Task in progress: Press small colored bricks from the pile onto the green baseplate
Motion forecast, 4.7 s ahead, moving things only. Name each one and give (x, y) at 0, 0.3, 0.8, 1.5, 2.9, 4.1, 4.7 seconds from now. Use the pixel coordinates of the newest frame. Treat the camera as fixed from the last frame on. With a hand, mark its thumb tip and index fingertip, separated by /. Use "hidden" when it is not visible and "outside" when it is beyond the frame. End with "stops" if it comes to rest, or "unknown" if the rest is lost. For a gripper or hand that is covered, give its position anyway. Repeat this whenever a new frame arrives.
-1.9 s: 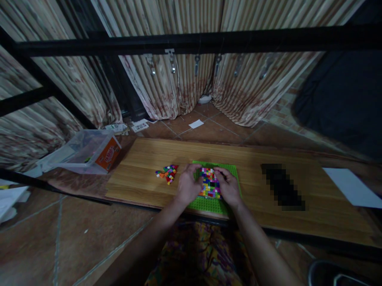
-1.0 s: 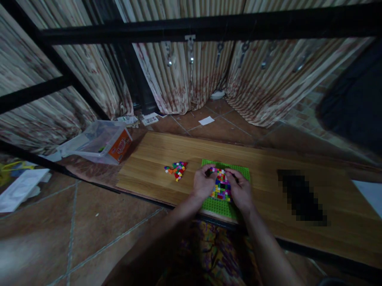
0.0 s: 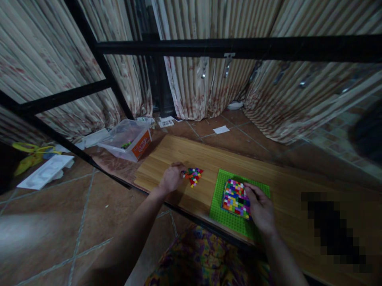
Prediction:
left hand: (182, 174)/(189, 174) (189, 174)/(193, 173) (235, 205)/(236, 200) (229, 202)/(230, 202) (218, 200)/(219, 200) (242, 214)/(240, 205) (228, 189)/(230, 182)
right hand: (247, 188)/(243, 185) (247, 187)/(243, 184) (234, 204)/(229, 197) (244, 198)/(242, 194) (240, 187)/(245, 182) (242, 216)/(235, 209) (250, 191)/(244, 189)

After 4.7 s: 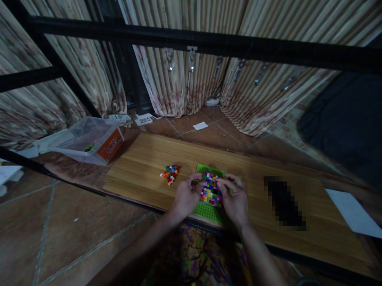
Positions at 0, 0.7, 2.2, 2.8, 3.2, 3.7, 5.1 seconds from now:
small yellow brick: hidden hidden hidden (202, 200) (216, 195) (217, 183) hidden
left hand: (202, 183)/(204, 176) (210, 180)/(212, 172) (170, 186)/(170, 184) (203, 203)/(204, 202) (216, 197)/(217, 197) (196, 182)/(198, 180) (216, 182)/(219, 176)
right hand: (221, 182)/(216, 181) (215, 182)/(215, 177) (237, 197)/(236, 194) (206, 207)/(202, 199) (220, 196)/(218, 194) (218, 182)/(217, 182) (230, 185)/(225, 183)

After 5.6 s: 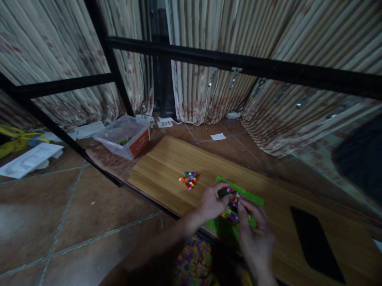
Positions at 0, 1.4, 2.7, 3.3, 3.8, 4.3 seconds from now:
left hand: (232, 196)/(232, 187) (178, 182)/(185, 177) (237, 187)/(241, 187) (237, 190)/(241, 188) (186, 176)/(187, 168) (183, 176)/(190, 173)
right hand: (242, 208)/(238, 202) (214, 205)/(211, 198) (242, 191)/(236, 191) (241, 193)/(237, 192) (243, 197)/(239, 194) (243, 197)/(239, 195)

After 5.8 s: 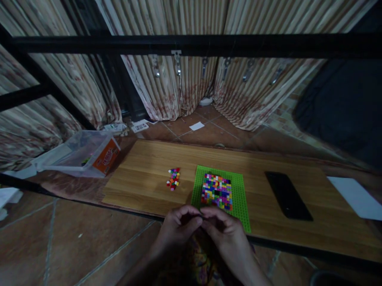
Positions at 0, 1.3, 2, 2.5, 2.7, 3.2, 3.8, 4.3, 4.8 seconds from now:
left hand: (203, 219)/(202, 219) (182, 183)/(184, 181) (208, 177)/(211, 173) (213, 176)/(218, 173) (215, 176)/(219, 174) (218, 177)/(222, 178) (203, 182)/(204, 174) (176, 195)/(172, 190) (172, 191)/(173, 186)
right hand: (201, 222)/(199, 214) (223, 181)/(221, 179) (223, 181)/(220, 178) (221, 182)/(220, 177) (225, 180)/(223, 176) (221, 177)/(220, 177) (222, 179)/(221, 178) (195, 197)/(191, 193) (180, 192)/(177, 189)

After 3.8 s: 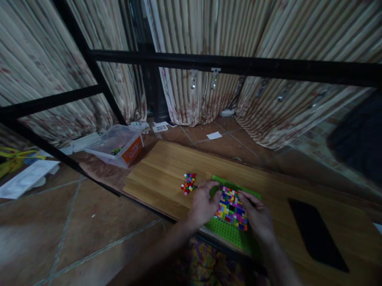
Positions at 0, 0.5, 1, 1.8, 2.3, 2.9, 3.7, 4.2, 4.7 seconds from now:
left hand: (219, 193)/(221, 185) (189, 199)/(186, 193) (187, 194)/(188, 190) (215, 199)/(218, 193) (229, 187)/(233, 184) (233, 195)/(236, 186) stops
right hand: (240, 194)/(237, 192) (210, 205)/(206, 200) (196, 197)/(192, 193) (245, 203)/(242, 201) (238, 197)/(237, 195) (237, 196)/(239, 190) stops

